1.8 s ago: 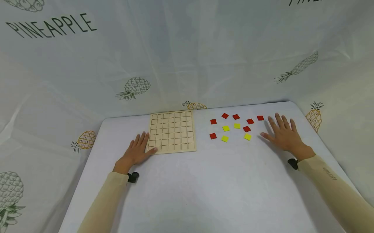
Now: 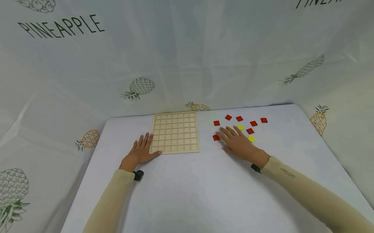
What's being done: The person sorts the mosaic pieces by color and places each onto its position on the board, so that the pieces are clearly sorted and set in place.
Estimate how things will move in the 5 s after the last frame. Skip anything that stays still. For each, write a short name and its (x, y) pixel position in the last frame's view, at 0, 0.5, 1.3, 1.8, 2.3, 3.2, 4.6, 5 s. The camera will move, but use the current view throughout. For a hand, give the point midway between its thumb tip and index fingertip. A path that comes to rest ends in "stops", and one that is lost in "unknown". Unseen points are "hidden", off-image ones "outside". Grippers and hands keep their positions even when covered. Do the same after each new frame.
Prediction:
red square mosaic tile: (216, 138) (216, 138) (216, 137) (217, 138) (217, 138) (197, 134) (163, 131) (157, 132)
right hand: (222, 142) (220, 142) (220, 143) (220, 145) (219, 144) (199, 136) (161, 132) (156, 132)

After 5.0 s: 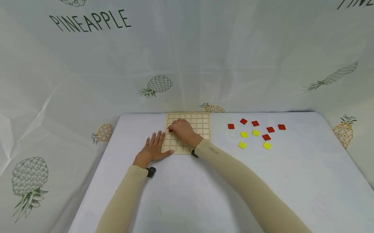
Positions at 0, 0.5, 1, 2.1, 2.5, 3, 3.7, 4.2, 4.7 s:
right hand: (170, 131) (166, 131) (167, 132) (176, 134) (198, 132) (225, 133) (233, 132) stops

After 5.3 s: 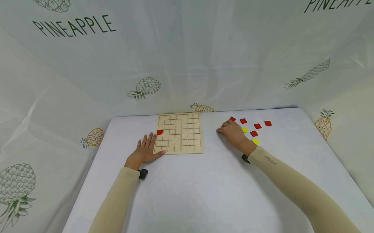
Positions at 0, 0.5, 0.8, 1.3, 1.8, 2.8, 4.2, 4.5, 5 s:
red square mosaic tile: hidden hidden (204, 130) (189, 129) (179, 129) (167, 131) stops
right hand: (222, 133) (214, 131) (205, 130) (189, 130) (178, 131) (167, 132) (167, 135) (173, 135) (195, 130)

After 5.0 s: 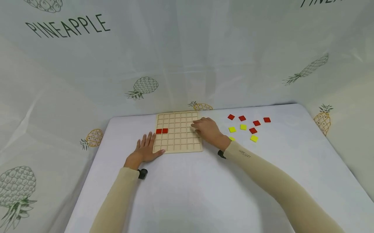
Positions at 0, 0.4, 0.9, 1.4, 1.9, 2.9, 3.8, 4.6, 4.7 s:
red square mosaic tile: (231, 117) (231, 117) (231, 117) (230, 117) (229, 119) (222, 119) (189, 124) (171, 130) (170, 130)
right hand: (194, 129) (215, 125) (230, 122) (234, 119) (232, 119) (224, 120) (190, 124) (171, 130) (170, 130)

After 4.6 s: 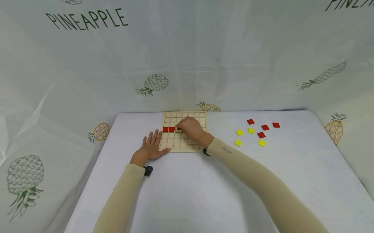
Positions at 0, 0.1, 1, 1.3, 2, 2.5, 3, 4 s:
right hand: (179, 129) (178, 129) (176, 130) (177, 131) (183, 131) (206, 129) (230, 127) (254, 123)

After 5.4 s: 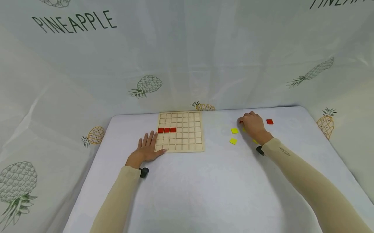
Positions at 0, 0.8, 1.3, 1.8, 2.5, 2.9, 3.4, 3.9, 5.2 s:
red square mosaic tile: (241, 122) (230, 121) (218, 122) (206, 124) (188, 128) (181, 129) (179, 129) stops
right hand: (243, 124) (232, 122) (220, 123) (207, 124) (188, 129) (181, 131) (178, 130) (179, 130) (182, 132)

